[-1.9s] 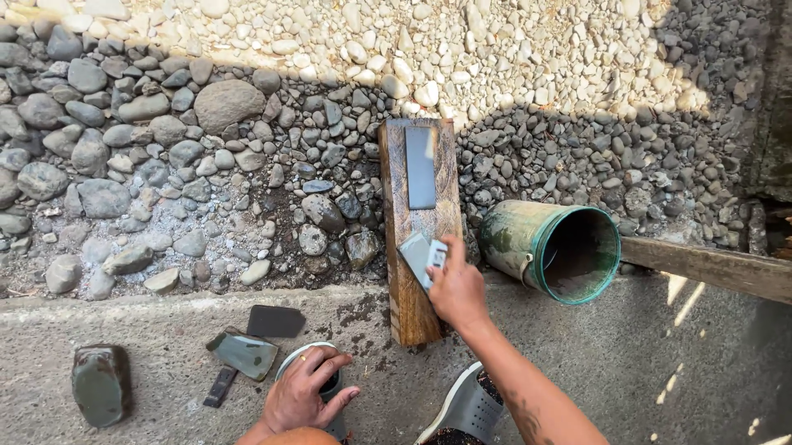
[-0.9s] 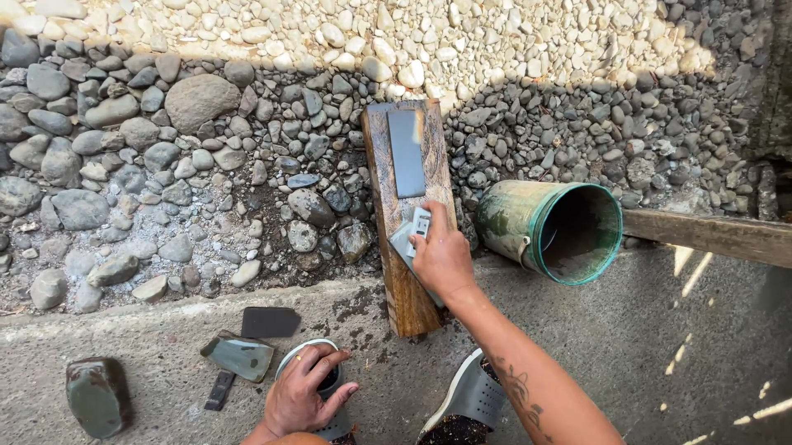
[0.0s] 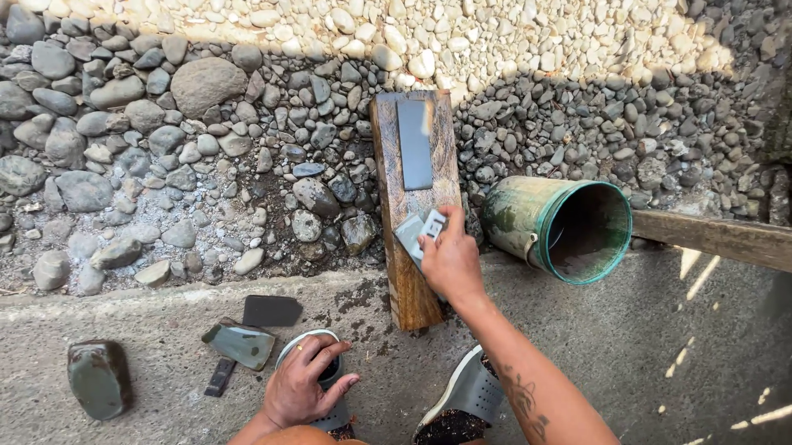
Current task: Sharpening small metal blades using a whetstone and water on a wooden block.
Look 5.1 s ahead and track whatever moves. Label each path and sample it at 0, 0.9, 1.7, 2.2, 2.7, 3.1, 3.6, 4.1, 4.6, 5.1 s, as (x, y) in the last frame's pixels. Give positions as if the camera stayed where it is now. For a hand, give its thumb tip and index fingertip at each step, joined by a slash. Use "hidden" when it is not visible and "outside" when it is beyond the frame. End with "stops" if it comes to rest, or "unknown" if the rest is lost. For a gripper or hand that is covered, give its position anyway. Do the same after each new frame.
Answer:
small slotted metal blade: (432, 229) (447, 269) (425, 223) (429, 253) (447, 269) (419, 236) (437, 261) (448, 261) (445, 293) (418, 255)
left hand: (355, 381)/(346, 346) (353, 381)/(344, 346) (352, 382)/(342, 347) (350, 382)/(340, 347) (348, 380)/(339, 345) (348, 382)/(338, 347) (348, 383)/(338, 348) (349, 384)/(338, 347) (349, 383)/(340, 346) (408, 318)/(374, 246)
right hand: (427, 244)/(446, 218) (441, 276)/(458, 245) (423, 242)/(439, 213) (424, 259)/(440, 230) (439, 271)/(455, 242) (418, 251)/(433, 221) (429, 262)/(446, 233) (438, 264)/(456, 236) (438, 291)/(453, 262) (423, 256)/(422, 233)

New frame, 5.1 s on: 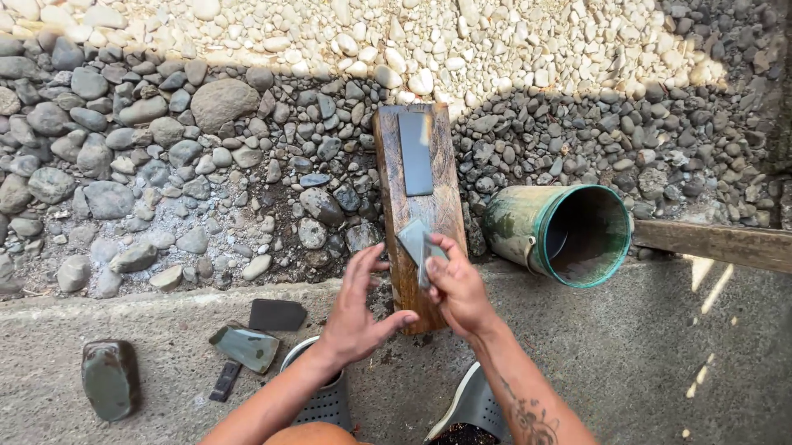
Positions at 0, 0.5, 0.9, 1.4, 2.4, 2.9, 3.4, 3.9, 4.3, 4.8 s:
small slotted metal blade: (427, 260) (452, 274) (453, 268) (456, 278) (457, 279) (455, 287) (454, 292) (461, 288) (466, 285) (472, 281)
two-sided green and dark gray whetstone: (418, 250) (418, 250) (418, 250) (418, 250) (418, 250) (418, 250) (418, 250) (418, 250) (418, 250) (453, 268)
left hand: (417, 317)/(384, 248) (459, 306)/(455, 235) (457, 296)/(454, 228) (455, 301)/(460, 239) (456, 305)/(457, 241) (464, 313)/(471, 264) (454, 301)/(470, 265) (430, 283)/(439, 247) (443, 296)/(419, 230) (456, 324)/(458, 223)
right hand: (431, 259)/(431, 238) (560, 235)/(559, 228) (556, 214)/(556, 227) (555, 228)/(539, 229) (475, 283)/(466, 269) (462, 301)/(445, 287) (463, 303)/(447, 288) (583, 215)/(577, 224) (542, 214)/(539, 201) (484, 294)/(476, 281)

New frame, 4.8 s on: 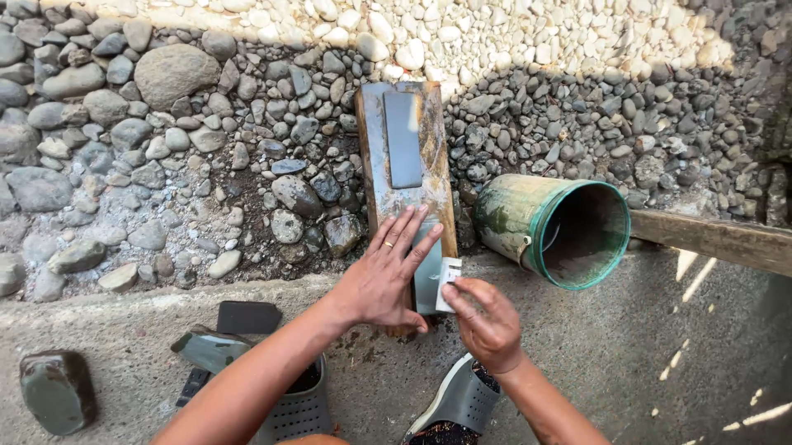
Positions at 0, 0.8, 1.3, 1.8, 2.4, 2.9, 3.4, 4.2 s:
small slotted metal blade: (448, 283) (442, 266) (437, 232) (439, 278) (418, 300) (410, 313) (411, 319) (444, 283)
left hand: (430, 327)/(434, 219) (398, 289)/(383, 223) (404, 294)/(393, 229) (399, 288)/(390, 224) (437, 340)/(401, 249) (413, 362)/(411, 284) (410, 365)/(414, 287) (422, 298)/(421, 208)
right hand: (460, 296)/(452, 284) (439, 256)/(454, 239) (433, 242)/(448, 230) (436, 270)/(452, 256) (415, 309)/(437, 315) (411, 344)/(399, 303) (409, 357)/(393, 309) (439, 293)/(460, 257)

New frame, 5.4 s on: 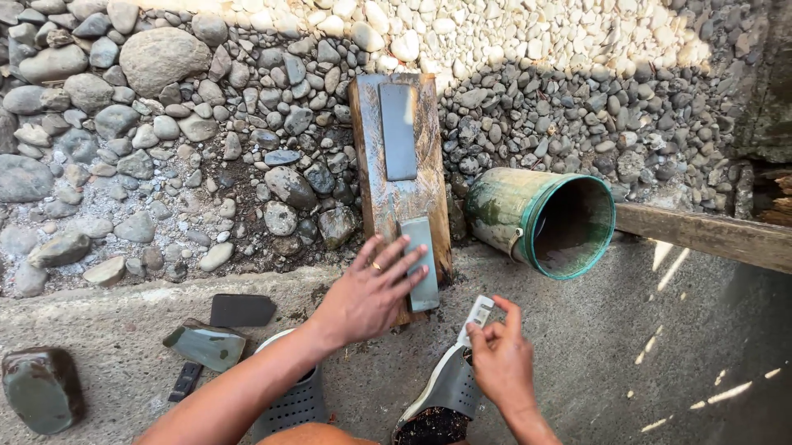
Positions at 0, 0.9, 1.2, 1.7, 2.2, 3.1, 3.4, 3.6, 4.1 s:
small slotted metal blade: (476, 319) (490, 312) (538, 276) (482, 283) (432, 289) (425, 284) (418, 250) (416, 244) (409, 213)
two-sided green and dark gray whetstone: (420, 263) (409, 243) (416, 237) (417, 245) (405, 248) stops
left hand: (402, 301)/(425, 266) (418, 252)/(392, 204) (419, 233)/(397, 189) (421, 246)/(390, 194) (376, 234)/(374, 214) (344, 325)/(344, 303) (344, 326)/(344, 301) (347, 328)/(347, 303) (349, 331)/(347, 306)
right hand: (469, 327)/(490, 301) (487, 319)/(513, 290) (539, 287)/(578, 260) (531, 202)/(538, 184) (430, 296)/(446, 264) (420, 276)/(433, 242) (415, 253)/(428, 219) (413, 250)/(425, 218) (408, 231)/(420, 204)

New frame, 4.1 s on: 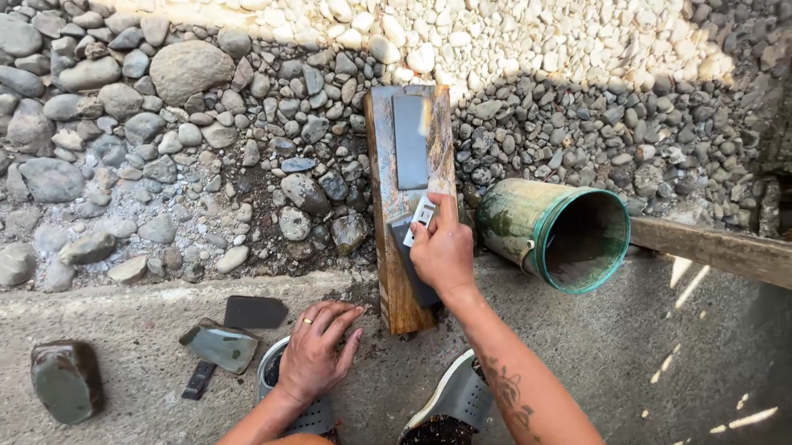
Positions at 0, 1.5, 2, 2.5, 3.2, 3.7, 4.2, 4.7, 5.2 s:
small slotted metal blade: (421, 219) (444, 281) (439, 291) hidden hidden (365, 278) (408, 279) (344, 371) (390, 340)
two-sided green and dark gray whetstone: (412, 260) (412, 260) (412, 260) (419, 255) (260, 230) (273, 321) (316, 313) (313, 301) (346, 317)
left hand: (358, 333)/(358, 308) (365, 331)/(360, 300) (387, 300)/(384, 268) (433, 303)/(420, 216) (282, 289)/(220, 188) (167, 384)/(295, 268) (221, 350)/(346, 271) (242, 349)/(336, 247) (351, 390)/(325, 248)
right hand: (419, 237)/(432, 211) (443, 281)/(450, 252) (442, 309)/(438, 265) (476, 312)/(465, 263) (486, 288)/(481, 251) (291, 323)/(376, 240) (331, 315)/(412, 239) (332, 362)/(338, 286) (394, 348)/(336, 311)

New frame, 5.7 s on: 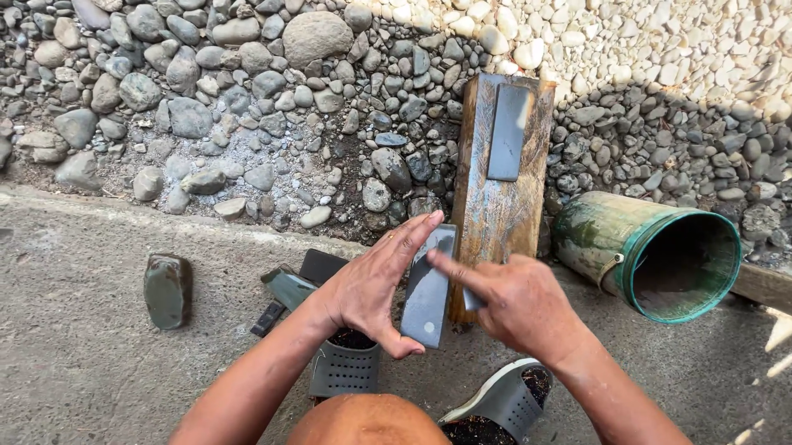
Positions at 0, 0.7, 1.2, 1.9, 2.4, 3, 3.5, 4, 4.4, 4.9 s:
small slotted metal blade: (474, 297) (533, 281) (537, 283) (541, 285) (543, 292) (520, 298) (522, 261) (520, 298) (527, 270) (525, 273)
two-sided green and dark gray whetstone: (429, 284) (216, 267) (257, 278) stops
thin dark sharpening slab: (323, 267) (323, 267) (433, 265) (521, 275) (519, 287) (510, 268) stops
left hand: (418, 350)/(432, 215) (313, 319)/(304, 234) (436, 258)/(429, 238) (509, 305)/(505, 246) (506, 297)/(532, 261) (484, 264)/(497, 235) (492, 266)/(494, 242) (493, 267)/(492, 253) (494, 267)/(492, 259) (495, 268)/(493, 261)
right hand: (481, 301)/(433, 252) (516, 291)/(516, 262) (659, 253)/(668, 238) (542, 291)/(564, 262) (539, 298)/(562, 272) (517, 296)/(540, 273) (517, 272)/(542, 255) (519, 284)/(546, 271) (523, 268)/(550, 258) (520, 281)/(546, 267)

